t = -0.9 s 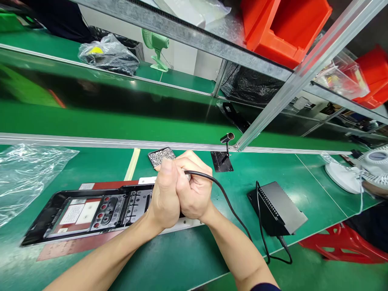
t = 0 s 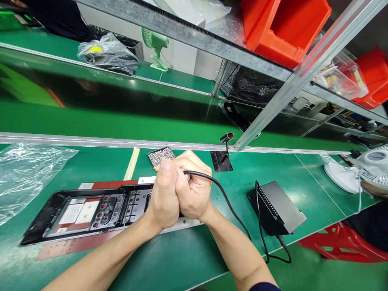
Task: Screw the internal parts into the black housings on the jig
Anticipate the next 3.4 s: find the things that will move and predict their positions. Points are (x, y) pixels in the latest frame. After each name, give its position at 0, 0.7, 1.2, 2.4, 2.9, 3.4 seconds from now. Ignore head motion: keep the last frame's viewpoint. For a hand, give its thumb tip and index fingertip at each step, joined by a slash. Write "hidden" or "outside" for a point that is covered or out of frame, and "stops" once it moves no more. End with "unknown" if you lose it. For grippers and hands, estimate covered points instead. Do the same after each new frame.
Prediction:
left hand: (169, 161)/(194, 182) (168, 160)/(182, 187) (169, 158)/(196, 185) (170, 160)/(191, 184) (170, 159)/(203, 179) (167, 161)/(208, 181)

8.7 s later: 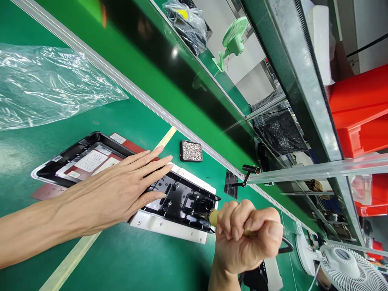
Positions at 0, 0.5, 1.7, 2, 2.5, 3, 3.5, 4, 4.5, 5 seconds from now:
right hand: (274, 215)/(252, 236) (274, 216)/(252, 236) (275, 216)/(251, 235) (274, 215)/(252, 235) (267, 214)/(248, 234) (268, 215)/(244, 232) (264, 212)/(243, 231) stops

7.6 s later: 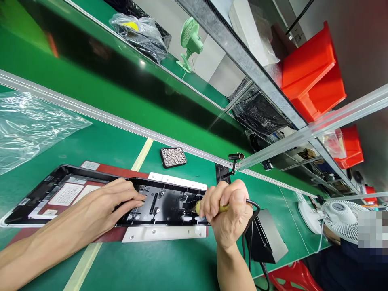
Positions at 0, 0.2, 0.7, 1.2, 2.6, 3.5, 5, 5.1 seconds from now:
yellow-handled corded tool: (209, 209) (209, 208) (206, 208) (207, 208) (207, 208) (216, 205) (212, 187) (212, 186)
left hand: (141, 198)/(143, 203) (141, 198)/(143, 203) (140, 199)/(142, 204) (140, 199)/(143, 203) (138, 200)/(142, 203) (140, 200)/(143, 203) (135, 202)/(141, 201) (133, 203)/(140, 202)
right hand: (238, 186)/(222, 206) (238, 186)/(223, 207) (233, 186)/(221, 209) (234, 188)/(222, 211) (234, 192)/(225, 212) (250, 184)/(237, 208) (236, 161)/(222, 182) (235, 160)/(222, 181)

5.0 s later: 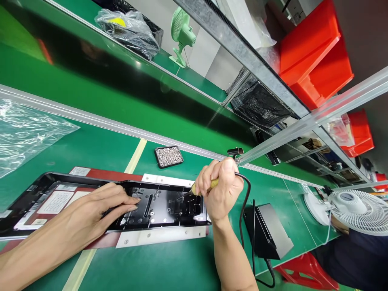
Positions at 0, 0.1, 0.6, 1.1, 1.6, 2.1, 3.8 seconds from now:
yellow-handled corded tool: (203, 187) (203, 187) (210, 186) (210, 184) (209, 183) (199, 186) (199, 186)
left hand: (130, 205)/(138, 204) (128, 206)/(136, 204) (124, 208)/(131, 205) (121, 208)/(129, 205) (125, 208)/(133, 205) (130, 203)/(140, 204) (134, 202)/(142, 203)
right hand: (228, 158)/(215, 180) (226, 157)/(215, 180) (219, 156)/(213, 178) (216, 158)/(211, 178) (222, 155)/(214, 177) stops

